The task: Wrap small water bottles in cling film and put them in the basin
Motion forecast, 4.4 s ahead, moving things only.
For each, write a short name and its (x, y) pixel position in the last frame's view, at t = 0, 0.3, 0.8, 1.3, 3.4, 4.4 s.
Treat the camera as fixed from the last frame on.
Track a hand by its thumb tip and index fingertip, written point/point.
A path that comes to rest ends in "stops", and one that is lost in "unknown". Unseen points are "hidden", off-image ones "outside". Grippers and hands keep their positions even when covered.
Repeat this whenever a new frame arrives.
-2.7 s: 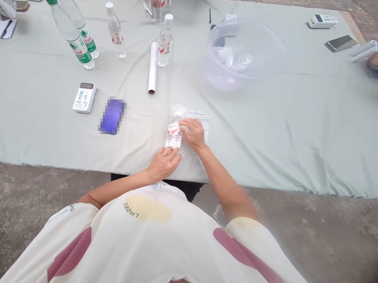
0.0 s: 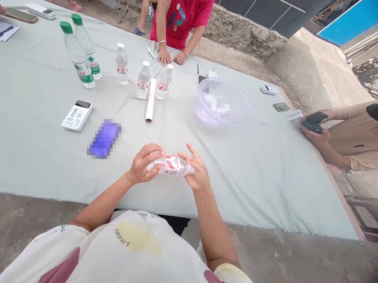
small water bottle with red label: (171, 165) (160, 152) (183, 105) hidden (187, 63) (187, 63)
small water bottle with red label: (164, 83) (164, 83) (164, 83) (164, 83) (159, 150) (149, 145)
sheet of clear cling film: (171, 165) (160, 152) (181, 106) hidden (187, 63) (187, 63)
sheet of clear cling film: hidden hidden hidden hidden (220, 107) (172, 163)
left hand: (160, 164)/(164, 155) (152, 142)/(156, 147) (155, 147)/(158, 144) (156, 147)/(159, 146) (163, 159)/(157, 146) (169, 155)/(171, 158)
right hand: (185, 157)/(186, 147) (177, 156)/(163, 154) (187, 94)/(185, 91) unknown

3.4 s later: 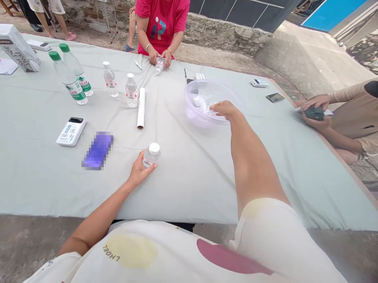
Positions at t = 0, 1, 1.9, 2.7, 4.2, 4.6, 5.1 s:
small water bottle with red label: (151, 156) (138, 152) (138, 152) (138, 152) (148, 148) (157, 180) (151, 179)
sheet of clear cling film: (208, 107) (165, 167) (171, 173) (168, 185) stops
left hand: (156, 164)/(150, 152) (161, 159)/(164, 162) (147, 157)/(151, 157) (151, 167)/(148, 150) (151, 197)/(156, 170) (151, 196)/(155, 167) (142, 195)/(140, 174)
right hand: (206, 107)/(212, 107) (170, 184)/(172, 185) (187, 171)/(189, 170) (176, 174)/(171, 169) (148, 146)/(150, 131) (158, 182)/(160, 162) (146, 177)/(155, 161)

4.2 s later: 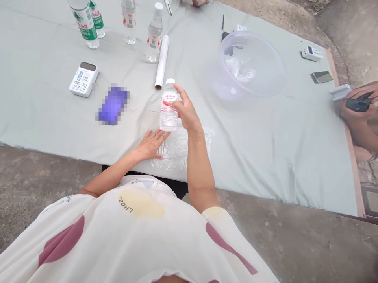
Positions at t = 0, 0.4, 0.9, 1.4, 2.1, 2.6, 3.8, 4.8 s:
small water bottle with red label: (169, 106) (173, 141) (166, 139) (168, 137) (174, 138) (183, 142) (218, 158) (179, 144)
sheet of clear cling film: (178, 149) (178, 149) (178, 149) (188, 145) (197, 143) (203, 141) (220, 158) (181, 144)
left hand: (160, 158)/(169, 134) (161, 157)/(169, 130) (154, 154)/(154, 135) (151, 155)/(151, 158) (168, 159)/(170, 159) (177, 168)/(183, 167) (196, 164)/(199, 161) (167, 157)/(173, 140)
right hand: (167, 105)/(171, 89) (171, 143)/(175, 126) (159, 138)/(170, 125) (162, 134)/(172, 122) (160, 136)/(160, 133) (187, 139)/(189, 129) (218, 155)/(226, 149) (200, 136)/(195, 134)

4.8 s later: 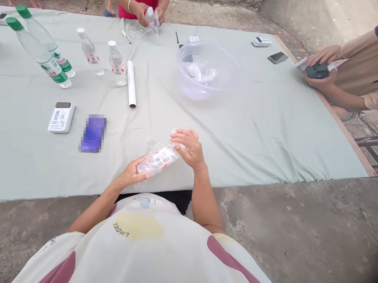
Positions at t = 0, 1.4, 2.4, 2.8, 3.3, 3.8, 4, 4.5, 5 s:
small water bottle with red label: (161, 157) (155, 78) (156, 74) stops
sheet of clear cling film: (161, 157) (155, 78) (156, 74) stops
sheet of clear cling film: hidden hidden (197, 70) (173, 94) (153, 137) (151, 137) (155, 141) (150, 128) (155, 126)
left hand: (152, 174)/(155, 154) (154, 137)/(156, 133) (155, 136)/(159, 132) (150, 133)/(158, 132) (150, 134)/(149, 136) (145, 129)/(147, 131) (152, 135)/(152, 131) (132, 122)/(136, 126) (125, 120)/(128, 125)
right hand: (176, 146)/(172, 144) (151, 58)/(159, 63) (197, 64)/(199, 63) (186, 88)/(177, 93) (164, 139)/(167, 136) (167, 124)/(161, 121) (153, 140)/(150, 133) (171, 124)/(174, 126) (188, 120)/(192, 124)

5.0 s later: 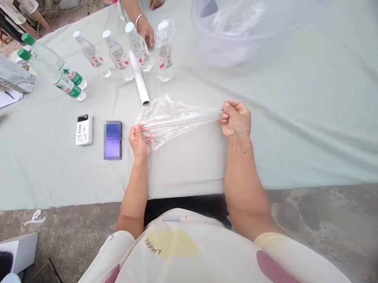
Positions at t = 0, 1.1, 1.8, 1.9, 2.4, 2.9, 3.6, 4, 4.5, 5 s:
small water bottle with red label: (139, 49) (139, 49) (139, 49) (139, 49) (139, 49) (139, 49) (160, 85) (160, 76) (156, 108) (153, 139)
sheet of clear cling film: (174, 120) (178, 129) (175, 133) (175, 135) (177, 137) (176, 137) (181, 136) (180, 137) (180, 138) (177, 137)
left hand: (137, 122)/(143, 127) (163, 146)/(153, 124) (165, 143)/(161, 127) (167, 148)/(161, 127) (164, 138)/(155, 123) (151, 135)/(145, 127) (160, 85)/(164, 77) (166, 86)/(160, 75) unknown
right hand: (221, 101)/(227, 105) (199, 123)/(201, 119) (192, 123)/(190, 115) (191, 124)/(192, 115) (201, 115)/(196, 115) (201, 119)/(195, 118) (214, 109)/(208, 107) (212, 111)/(206, 109) (195, 117)/(189, 117) (190, 124)/(184, 122)

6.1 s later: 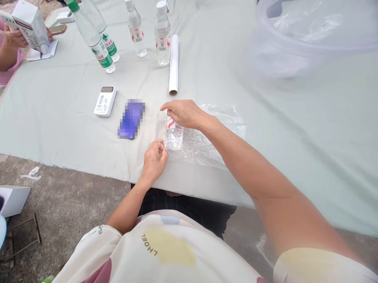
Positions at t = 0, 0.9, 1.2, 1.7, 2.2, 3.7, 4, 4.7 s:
small water bottle with red label: (174, 129) (197, 127) (205, 124) (233, 129) (237, 129) (213, 40) stops
sheet of clear cling film: (202, 138) (215, 137) (220, 132) (234, 131) (237, 129) (213, 40) stops
sheet of clear cling film: hidden hidden hidden hidden hidden (295, 15) (295, 15) outside
left hand: (163, 150)/(163, 154) (203, 159)/(208, 154) (225, 165)/(222, 157) (246, 193)/(250, 189) (237, 153)/(230, 133) (192, 119)/(195, 115) stops
right hand: (170, 114)/(160, 113) (211, 116)/(200, 113) (228, 110)/(218, 107) (239, 119)/(236, 112) (247, 124)/(248, 118) (207, 20)/(219, 12) (220, 2)/outside outside/(295, 10)

